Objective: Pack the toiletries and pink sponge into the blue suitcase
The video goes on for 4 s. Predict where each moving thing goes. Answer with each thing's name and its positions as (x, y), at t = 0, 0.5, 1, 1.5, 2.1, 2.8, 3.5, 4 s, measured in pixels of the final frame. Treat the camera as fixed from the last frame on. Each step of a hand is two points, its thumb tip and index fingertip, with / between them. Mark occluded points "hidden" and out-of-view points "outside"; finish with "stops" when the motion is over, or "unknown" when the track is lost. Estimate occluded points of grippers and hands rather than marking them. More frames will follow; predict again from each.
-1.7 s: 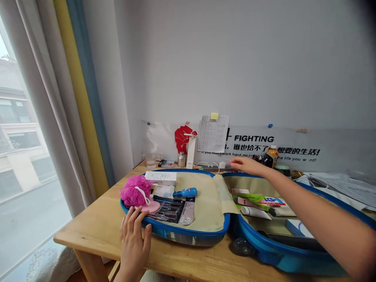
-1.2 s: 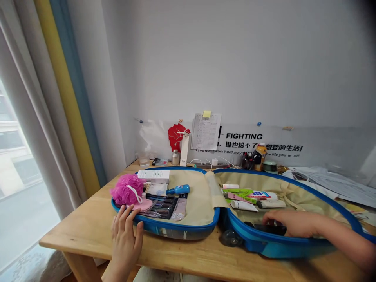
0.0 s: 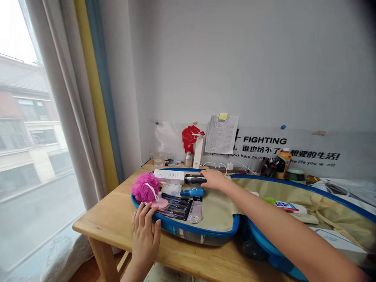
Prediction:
long black bottle: (197, 179) (207, 182) stops
pink and black toothbrush: (262, 206) (262, 206) (262, 206) (262, 201) (192, 192) (180, 189) (187, 197) (187, 197)
green and black toothbrush: (269, 200) (269, 200) (269, 200) (269, 200) (269, 200) (269, 200) (269, 200) (255, 199)
right hand: (200, 181)/(201, 175) (207, 166)/(207, 160) (260, 199)/(257, 198) (248, 191)/(256, 195) (193, 199)/(191, 193) (174, 197)/(173, 190) (256, 196)/(253, 193) (254, 200)/(257, 199)

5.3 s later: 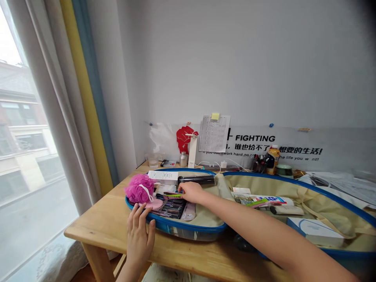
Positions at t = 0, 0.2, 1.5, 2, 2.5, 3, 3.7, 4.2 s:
green and pink toothbrush: (258, 203) (256, 196) (249, 174) (184, 190) (177, 196) stops
small white tube: (257, 211) (257, 211) (257, 211) (257, 211) (257, 211) (257, 211) (257, 211) (262, 225)
right hand: (178, 196)/(179, 192) (191, 177)/(193, 176) (254, 177)/(253, 178) (194, 188)/(192, 189) (185, 196)/(187, 194) (185, 194)/(183, 194) (223, 180)/(225, 181) (267, 231)/(260, 225)

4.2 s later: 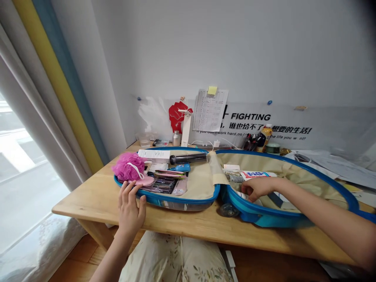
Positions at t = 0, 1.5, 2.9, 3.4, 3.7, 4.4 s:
small white tube: (248, 196) (159, 168) (176, 170) stops
large toothpaste tube: (257, 175) (257, 175) hidden (251, 175) (242, 169) (213, 148)
right hand: (252, 201)/(246, 196) (168, 168)/(172, 166) (259, 164)/(241, 171) (236, 169)/(236, 168) unknown

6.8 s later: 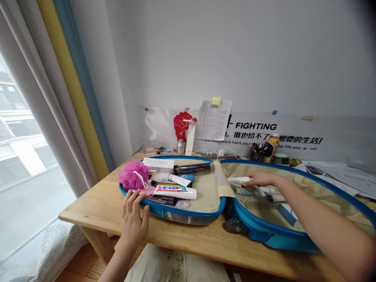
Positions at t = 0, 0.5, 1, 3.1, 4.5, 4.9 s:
white spray bottle: (240, 181) (222, 157) (175, 181) stops
clear bottle with printed label: (244, 191) (244, 191) (244, 191) (240, 184) (181, 175) (181, 175)
right hand: (241, 182)/(243, 183) (231, 160)/(228, 163) (185, 182)/(179, 176) (247, 189)/(240, 182) (217, 156)/(212, 156) (233, 188)/(234, 186)

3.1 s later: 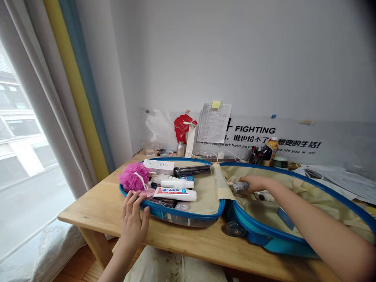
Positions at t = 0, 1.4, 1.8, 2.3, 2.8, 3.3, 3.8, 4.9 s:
clear bottle with printed label: (240, 186) (181, 176) stops
small flat pink-white box: hidden (238, 192) (234, 190) (234, 167) (197, 185) stops
small white bottle: (261, 192) (261, 192) (261, 192) (261, 192) (261, 192) (261, 192) (256, 190) (200, 186)
right hand: (246, 192)/(240, 185) (217, 158)/(212, 158) (232, 191)/(233, 189) (234, 172)/(233, 171) (204, 183)/(194, 183) (236, 172)/(236, 171) (252, 189)/(252, 187) (207, 183)/(200, 180)

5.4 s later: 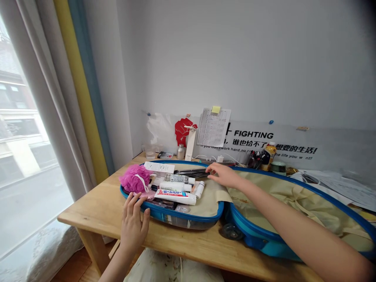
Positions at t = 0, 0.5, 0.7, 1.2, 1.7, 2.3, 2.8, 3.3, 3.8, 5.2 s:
beige tube with dark cap: (266, 200) (266, 200) (263, 202) (257, 197) (226, 193) (196, 188) stops
clear bottle with white cap: (257, 198) (257, 198) (257, 198) (257, 198) (257, 198) (257, 198) (257, 198) (234, 193) (210, 188) (186, 204)
right hand: (209, 177)/(207, 174) (242, 186)/(243, 184) (251, 193)/(253, 190) (251, 187)/(252, 185) unknown

